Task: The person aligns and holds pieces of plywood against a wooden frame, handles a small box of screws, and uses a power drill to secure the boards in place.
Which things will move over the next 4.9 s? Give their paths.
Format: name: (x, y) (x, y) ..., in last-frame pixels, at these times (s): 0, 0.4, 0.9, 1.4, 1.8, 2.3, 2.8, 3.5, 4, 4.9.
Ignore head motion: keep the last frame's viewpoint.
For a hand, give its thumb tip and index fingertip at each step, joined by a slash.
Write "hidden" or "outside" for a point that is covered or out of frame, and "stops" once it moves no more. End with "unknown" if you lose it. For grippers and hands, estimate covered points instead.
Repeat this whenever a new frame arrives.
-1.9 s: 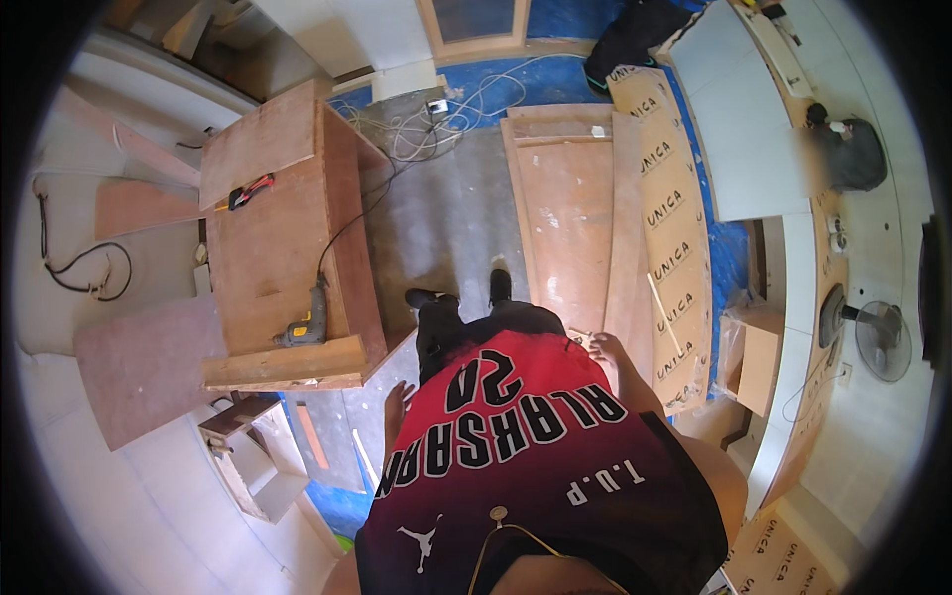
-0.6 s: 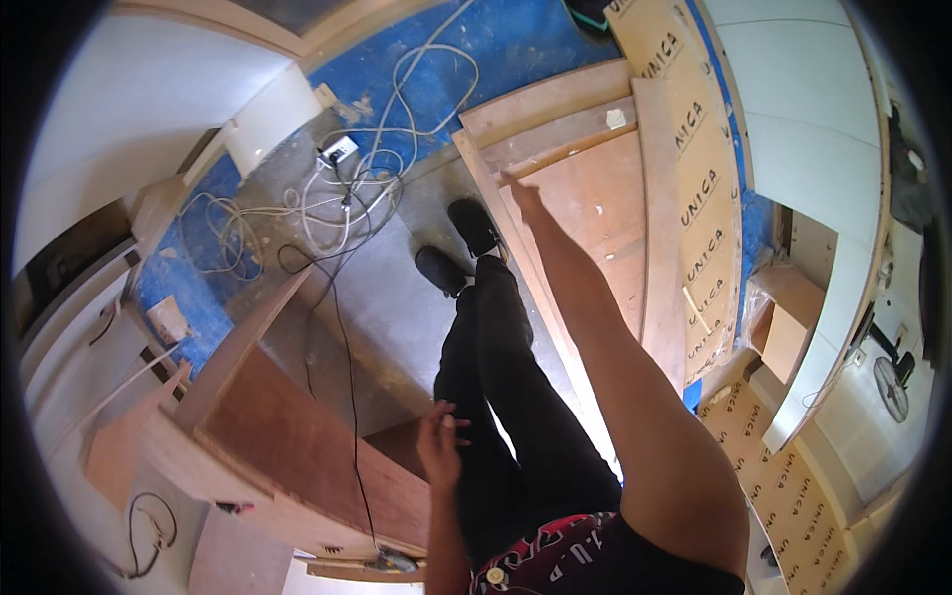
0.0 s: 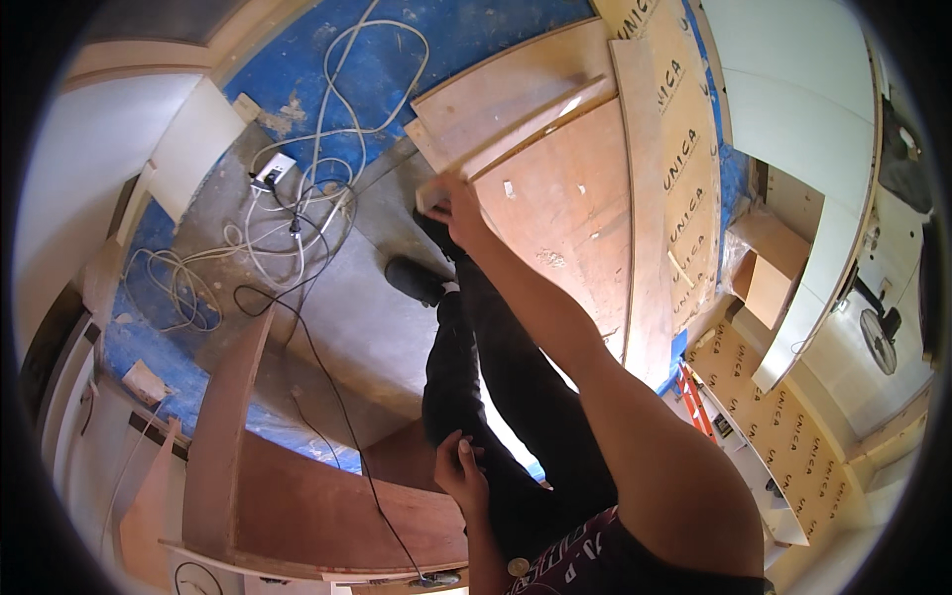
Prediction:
plywood strip with white patch: (521, 140) (508, 343) outside hidden hidden hidden hidden (224, 562) (427, 536) (392, 571)
left hand: (462, 441)/(460, 432) (442, 431)/(447, 409) outside unknown
right hand: (438, 177)/(439, 176) (609, 332)/(538, 363) outside outside outside unknown

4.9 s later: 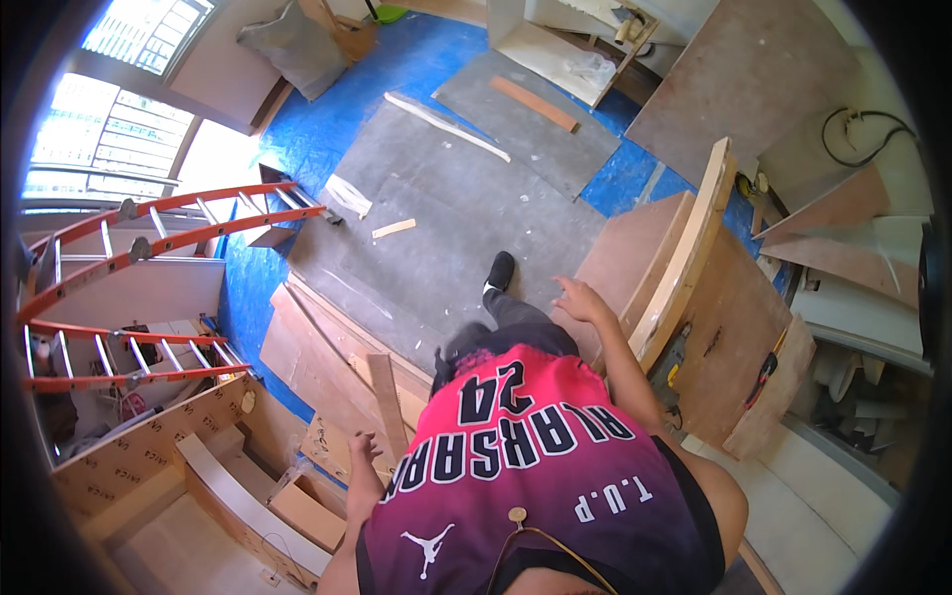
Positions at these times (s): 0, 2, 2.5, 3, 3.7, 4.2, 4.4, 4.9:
orange-brown plywood strip: (534, 103) (527, 82) (563, 48) (634, 315) (724, 421) (734, 343) (717, 325) hidden
left hand: (369, 424)/(363, 421) (478, 68)/(485, 81) outside/(597, 9) (713, 234)/(717, 275) (774, 418)/(768, 410) (786, 347)/(771, 335) (777, 325)/(765, 318) (751, 419)/(756, 405)
right hand: (553, 301)/(556, 275) (527, 100)/(540, 87) (549, 128)/(581, 138) (409, 394)/(414, 404) (389, 416)/(390, 412) (469, 551)/(470, 546) (494, 578)/(493, 575) (541, 546)/(538, 542)

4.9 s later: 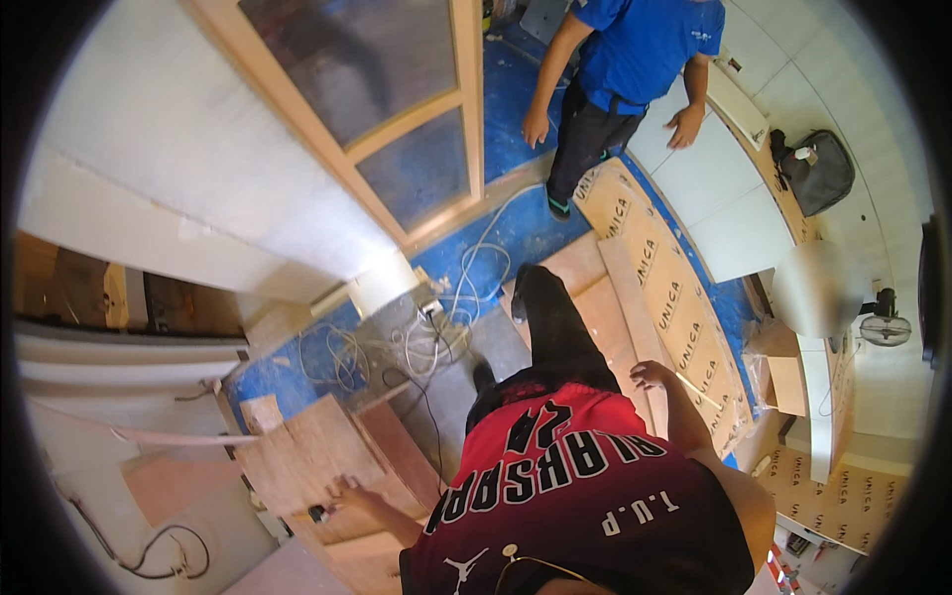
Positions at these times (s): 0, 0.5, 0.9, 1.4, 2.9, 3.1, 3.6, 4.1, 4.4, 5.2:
left hand: (335, 479)/(326, 483) (432, 202)/(420, 200) (440, 173)/(434, 175) (466, 158)/(458, 162) (311, 47)/(313, 51) (303, 58)/(306, 61) (300, 48)/(304, 51) (309, 42)/(314, 46) (310, 20)/(311, 26) outside
right hand: (630, 373)/(629, 371) (514, 161)/(508, 162) (498, 111)/(500, 113) (479, 94)/(478, 96) (383, 30)/(385, 34) (397, 24)/(400, 28) (414, 17)/(414, 20) outside/(398, 2) outside outside

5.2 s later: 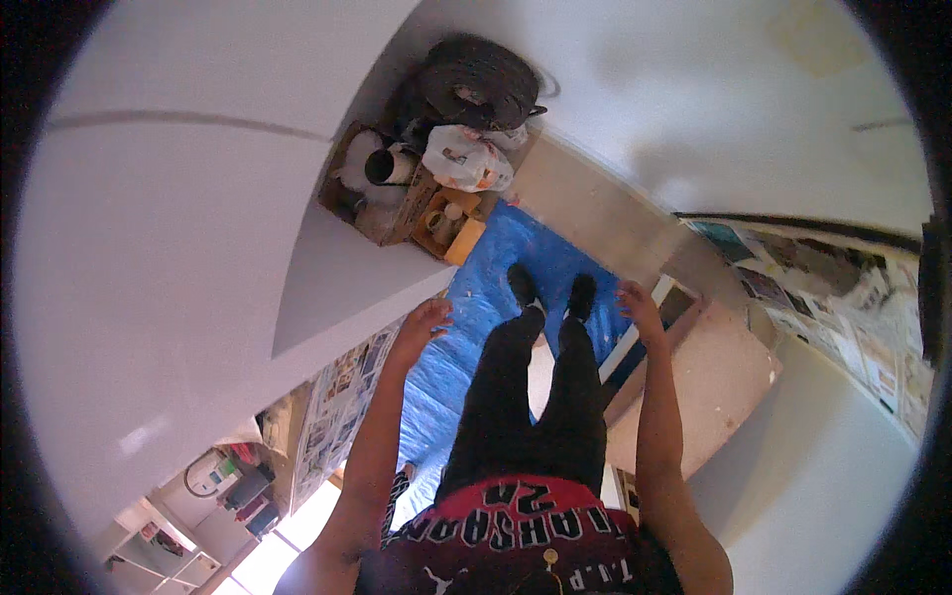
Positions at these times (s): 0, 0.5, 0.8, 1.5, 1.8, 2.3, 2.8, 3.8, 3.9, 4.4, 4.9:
small cardboard box of screws: hidden hidden hidden hidden hidden hidden (523, 202) (575, 401) (543, 418) (373, 428) (381, 501)
left hand: (445, 309)/(450, 306) (399, 128)/(400, 130) (444, 155)/(438, 156) (417, 127)/(410, 125) (450, 157)/(439, 153) (405, 138)/(392, 129) (523, 237)/(514, 228) (559, 458)/(523, 346) (530, 462)/(490, 355) (407, 438)/(378, 390) (402, 502)/(390, 490)
right hand: (622, 290)/(619, 284) (531, 264)/(526, 264) (526, 270)/(525, 268) (527, 266)/(525, 266) (527, 261)/(524, 262) (526, 272)/(522, 267) (512, 214)/(548, 177) (630, 399)/(599, 293) (584, 429)/(563, 318) (389, 472)/(363, 461) (386, 513)/(379, 514)

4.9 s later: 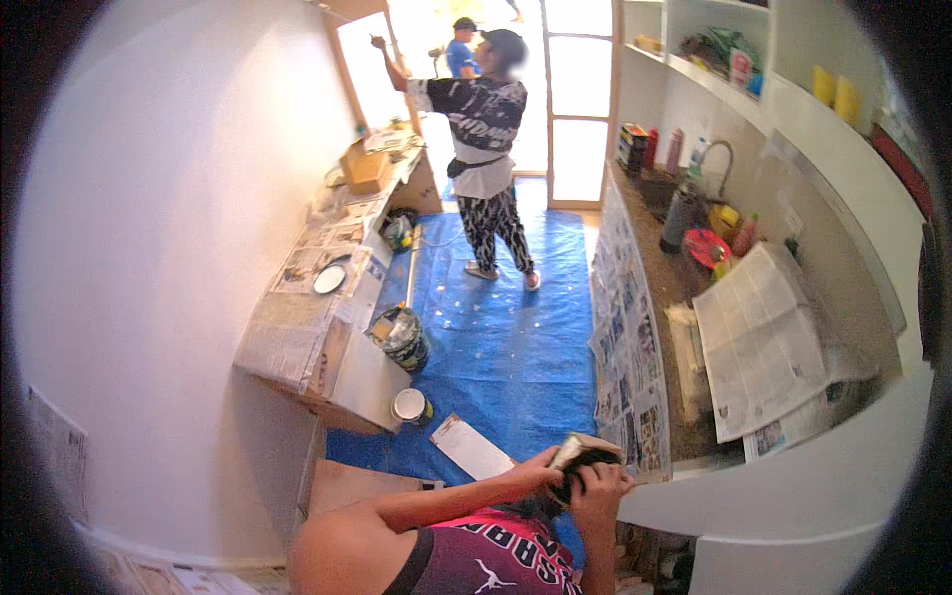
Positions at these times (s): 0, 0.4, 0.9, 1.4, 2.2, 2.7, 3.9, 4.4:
small cardboard box of screws: (580, 470) (536, 397) (554, 276) (544, 225) (577, 156) (570, 141) (488, 119) (515, 107)
left hand: (562, 479)/(574, 452) (526, 414)/(527, 394) (544, 291)/(542, 280) (539, 230)/(535, 222) (563, 148)/(557, 153) (563, 137)/(558, 144) (485, 113)/(487, 120) (512, 102)/(515, 108)
right hand: (574, 482)/(579, 472) (534, 401)/(532, 395) (553, 279)/(548, 268) (563, 204)/(570, 205) (582, 146)/(576, 150) (575, 133)/(569, 136) (545, 124)/(552, 128) (559, 133)/(562, 138)

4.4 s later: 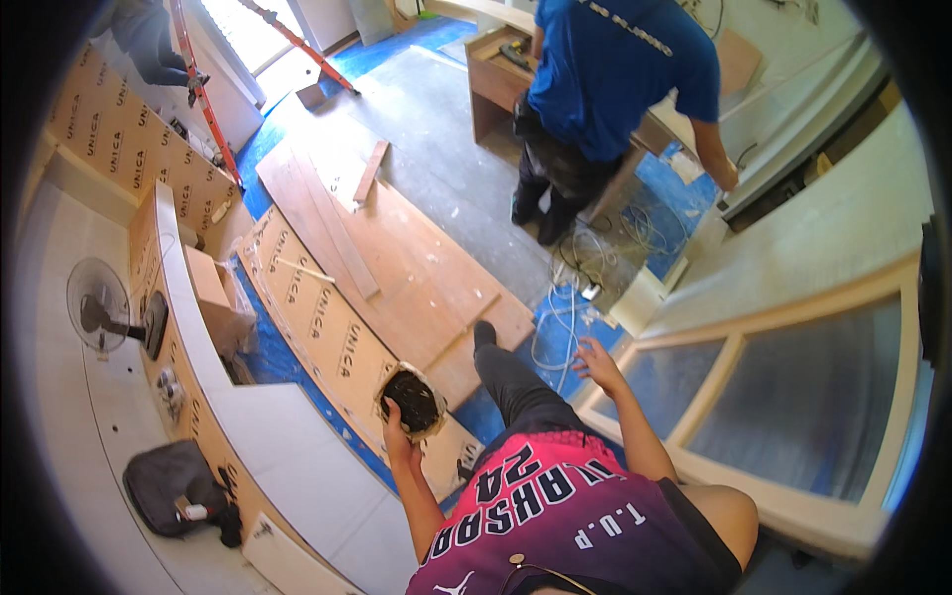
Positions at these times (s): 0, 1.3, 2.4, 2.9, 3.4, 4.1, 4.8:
orange-brown plywood strip: hidden (544, 34) (544, 34) (544, 34) (544, 34) (560, 106) (589, 72)
small cardboard box of screws: (409, 402) (338, 86) (436, 4) (453, 0) (452, 12) (441, 13) (431, 14)
left hand: (385, 397)/(399, 387) (328, 74)/(336, 87) outside/(444, 3) outside (456, 4)/(459, 11) (441, 2)/(445, 14) (432, 4)/(435, 16)
right hand: (578, 347)/(577, 341) (482, 236)/(481, 244) outside unknown

